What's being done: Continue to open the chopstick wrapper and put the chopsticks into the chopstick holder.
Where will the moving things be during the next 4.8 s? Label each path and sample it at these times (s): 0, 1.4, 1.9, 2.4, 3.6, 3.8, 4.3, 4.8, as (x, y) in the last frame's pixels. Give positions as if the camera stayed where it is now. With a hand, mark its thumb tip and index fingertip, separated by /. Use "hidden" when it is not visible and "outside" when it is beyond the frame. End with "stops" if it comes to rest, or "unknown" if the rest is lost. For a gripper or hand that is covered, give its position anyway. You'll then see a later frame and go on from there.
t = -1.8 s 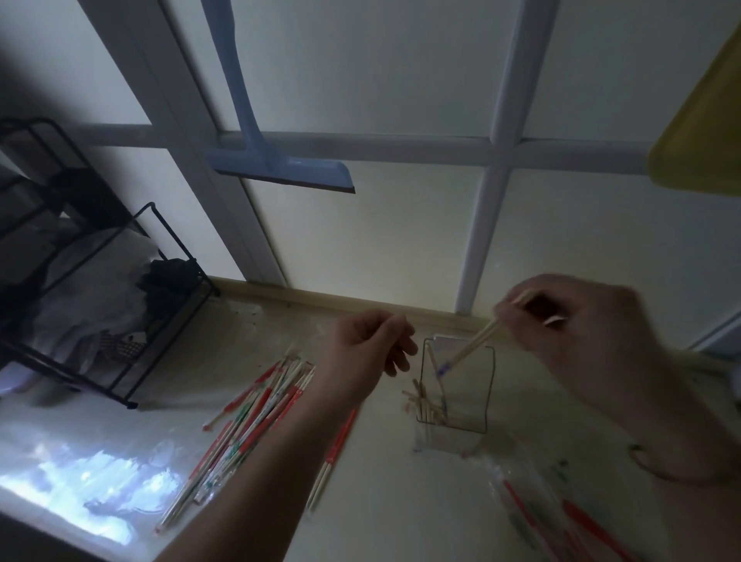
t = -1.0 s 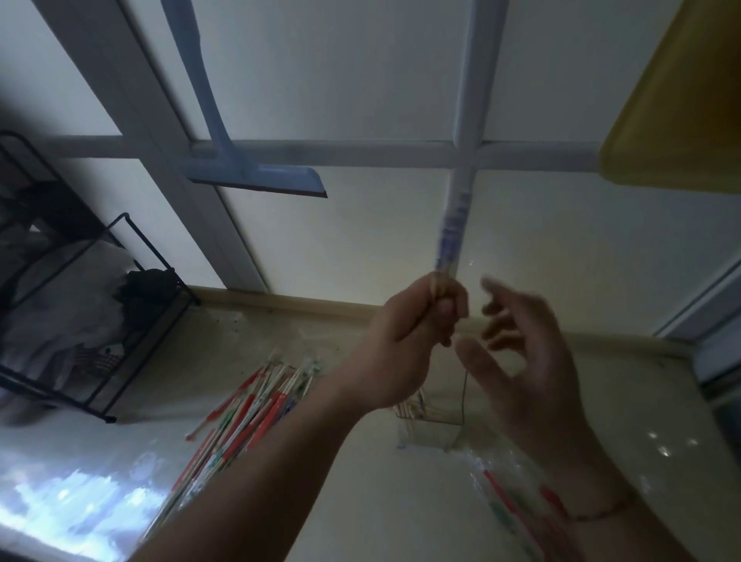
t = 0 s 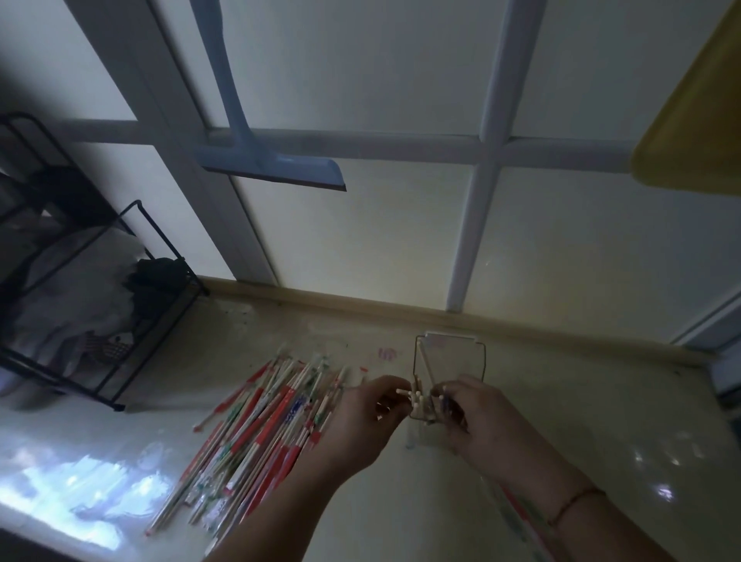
blue-tipped wooden chopsticks: (438, 406) (425, 406) (430, 398) (423, 403) (435, 365) (439, 358) (429, 386) hidden
bunch of bare wooden chopsticks: (419, 403) (414, 400) (424, 392) (418, 399) (430, 360) (431, 354) (421, 377) (425, 408)
left hand: (406, 403)/(413, 393) (431, 413)/(416, 369) (435, 407)/(431, 396) (436, 418)/(424, 391) (433, 427)/(419, 355) (433, 424)/(419, 353) (435, 428)/(417, 357) (332, 461)/(330, 447)
right hand: (447, 415)/(426, 401) (444, 425)/(399, 392) (415, 412)/(411, 405) (405, 416)/(406, 407) (415, 356)/(415, 379) (416, 354)/(416, 367) (409, 395)/(409, 386) (424, 445)/(435, 395)

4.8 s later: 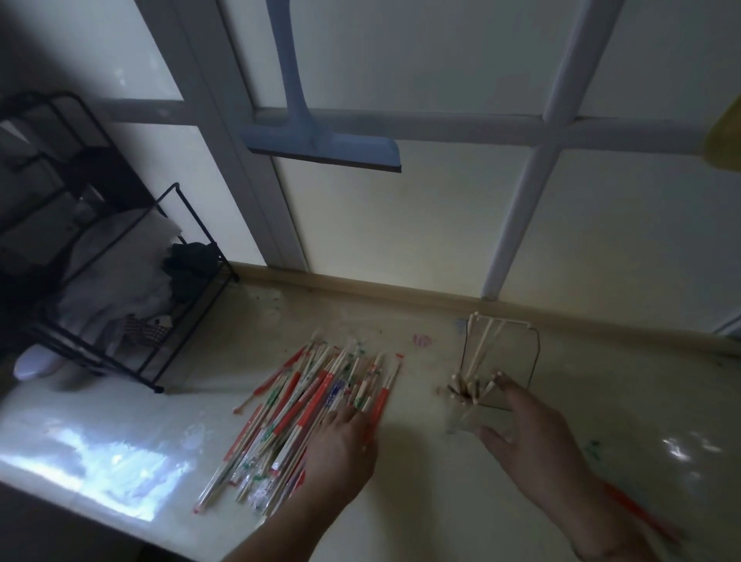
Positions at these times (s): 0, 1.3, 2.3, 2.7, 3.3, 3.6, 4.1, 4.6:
plain wooden chopsticks: hidden (428, 466) (492, 491) (509, 477) outside outside outside (630, 394)
red and clear chopstick wrapper: hidden (432, 466) (497, 495) (519, 495) outside outside (597, 513) (599, 500)
left hand: (377, 444)/(373, 431) (383, 361)/(411, 362) (456, 416)/(485, 428) (497, 434)/(527, 457) outside (616, 559)/outside (595, 450)/(577, 425) (499, 450)/(489, 447)
right hand: (478, 429)/(487, 380) (449, 531)/outside outside outside outside/(700, 556) outside outside (693, 383)/(681, 375)

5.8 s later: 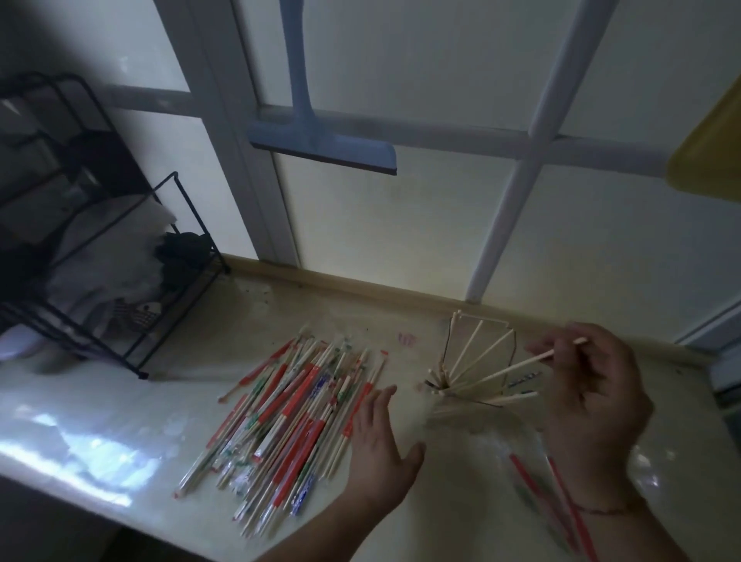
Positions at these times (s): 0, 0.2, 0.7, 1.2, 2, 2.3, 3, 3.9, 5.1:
plain wooden chopsticks: (515, 366) (476, 387) (474, 405) stops
plain wooden chopsticks: (358, 411) (358, 411) (358, 411) (371, 441) (394, 435) (389, 405) (393, 433) (398, 434) outside
red and clear chopstick wrapper: (359, 409) (359, 409) (359, 409) (372, 429) (387, 414) (377, 391) (381, 413) (376, 406) (448, 474)
left hand: (422, 443)/(393, 387) (376, 459)/(366, 422) (344, 431)/(338, 423) (363, 476)/(368, 492) (356, 331)/(380, 336) (328, 316)/(343, 321) (346, 336)/(363, 341) (332, 333)/(346, 334) (400, 441)/(405, 427)
right hand: (565, 340)/(561, 329) (486, 369)/(479, 363) (492, 415)/(505, 382) (364, 509)/(375, 491) (405, 493)/(398, 522) (436, 448)/(413, 470) (419, 473)/(410, 501) (443, 497)/(441, 536) outside

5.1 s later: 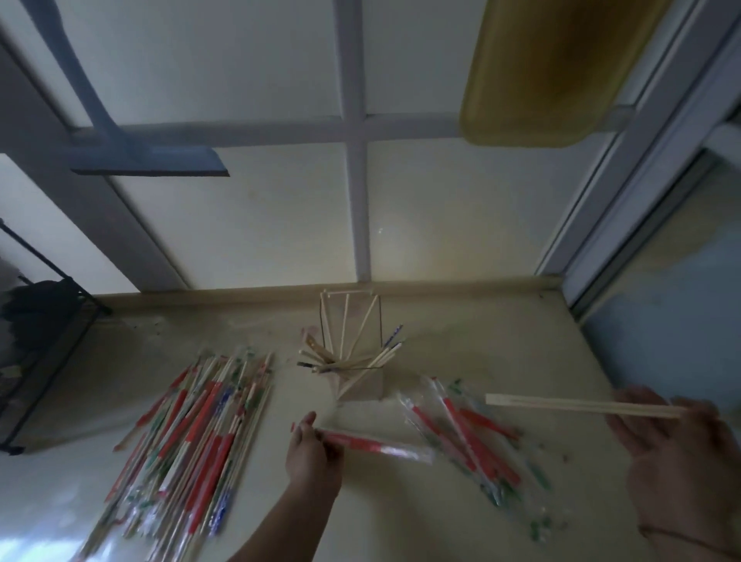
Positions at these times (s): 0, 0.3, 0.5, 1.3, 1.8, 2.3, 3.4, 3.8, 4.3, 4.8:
plain wooden chopsticks: (585, 406) (572, 403) (517, 392) (511, 357) (461, 323) (367, 347) (373, 363) stops
red and clear chopstick wrapper: (361, 444) (409, 441) (416, 447) stops
blue-tipped wooden chopsticks: (241, 452) (241, 452) (241, 452) (241, 452) hidden hidden (250, 417) (240, 429) (247, 404) (274, 400)
left hand: (309, 428)/(315, 413) (370, 425)/(348, 428) (385, 440)/(331, 452) (446, 400)/(432, 369) (358, 351)/(363, 345) (351, 357)/(358, 338) (235, 456)/(235, 448) (236, 432)/(228, 446) (204, 339)/(219, 338) (248, 356)/(262, 356)
right hand: (656, 426)/(603, 398) (627, 397)/(616, 384) (589, 378)/(585, 376) (529, 344)/(526, 346) (483, 306)/(489, 313) (366, 356)/(360, 353) (299, 446)/(281, 443) (260, 472)/(251, 484) (283, 477)/(282, 492) (321, 478)/(316, 497)

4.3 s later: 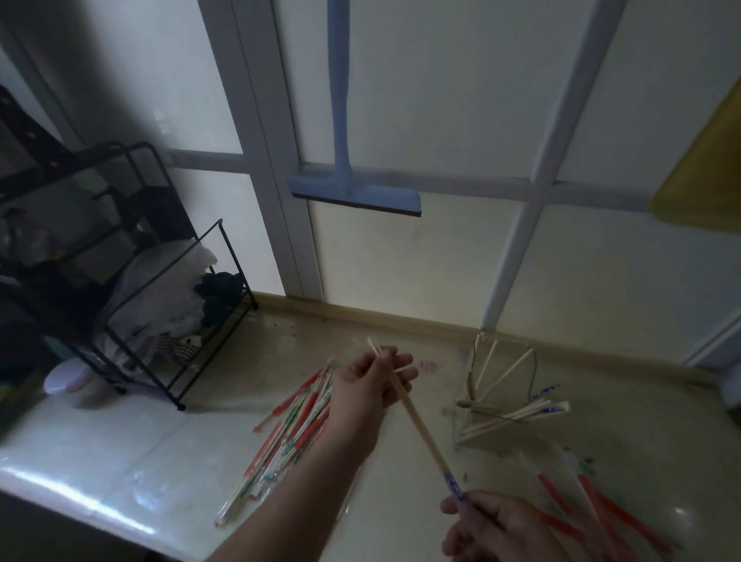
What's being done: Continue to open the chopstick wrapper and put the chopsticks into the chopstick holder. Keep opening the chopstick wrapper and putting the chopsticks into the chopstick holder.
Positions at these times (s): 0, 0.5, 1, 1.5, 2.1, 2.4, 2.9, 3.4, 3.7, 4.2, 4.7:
blue-tipped wooden chopsticks: (419, 424) (452, 429) (479, 441) (428, 376) (612, 406) (615, 387) (542, 366) (488, 404) (495, 404) stops
left hand: (388, 354)/(400, 356) (432, 380)/(444, 383) (415, 355)/(427, 357) (366, 319)/(379, 324) (471, 371)/(488, 372) (442, 401)/(447, 397) (478, 407)/(473, 401) (471, 408)/(461, 393) (443, 436)/(432, 416) (354, 460)/(345, 457) (388, 446)/(376, 461)
right hand: (450, 507)/(443, 521) (490, 521)/(481, 538) (523, 529)/(511, 533) outside (686, 412)/(618, 403) (655, 363)/(626, 380) (552, 336)/(550, 366) (475, 402)/(473, 411) (495, 432)/(505, 409) (453, 439)/(446, 430) (406, 496)/(405, 474)

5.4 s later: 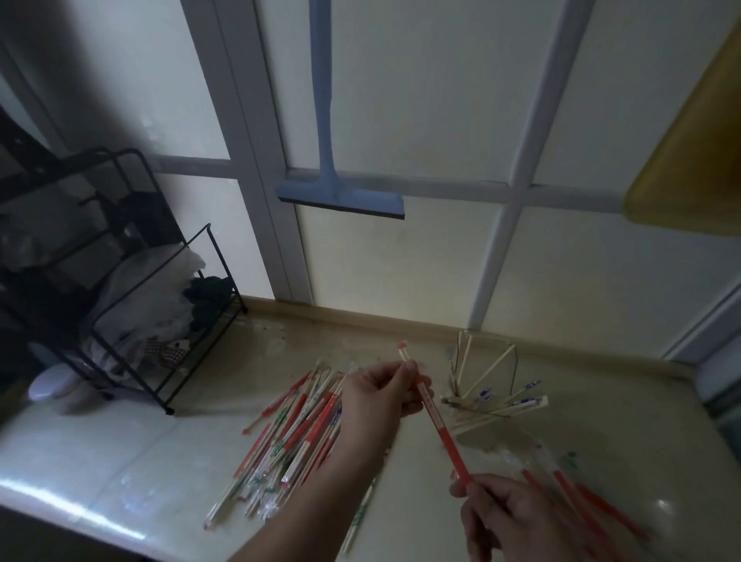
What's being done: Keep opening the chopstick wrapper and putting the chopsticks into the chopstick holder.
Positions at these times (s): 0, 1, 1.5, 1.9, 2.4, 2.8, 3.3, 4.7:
bunch of bare wooden chopsticks: (465, 404) (465, 404) (465, 404) (465, 404) (465, 380) (470, 374) (459, 385) (459, 385)
plain wooden chopsticks: (440, 426) (578, 453) (671, 405) (705, 388) (531, 376) (484, 387) hidden hidden
red and clear chopstick wrapper: (449, 446) (499, 512) (517, 506) (508, 523) (508, 523) (508, 523) (508, 523) hidden
left hand: (410, 365)/(425, 373) (511, 493)/(509, 498) (537, 513)/(540, 501) (523, 415)/(536, 401) (475, 370)/(471, 368) (474, 360)/(482, 347) (422, 391)/(416, 369) (376, 360)/(388, 368)
right hand: (460, 491)/(450, 503) (664, 393)/(632, 395) outside/(736, 366) outside (558, 350)/(540, 359) (481, 388)/(474, 384) (490, 412)/(494, 404) (400, 471)/(398, 483)

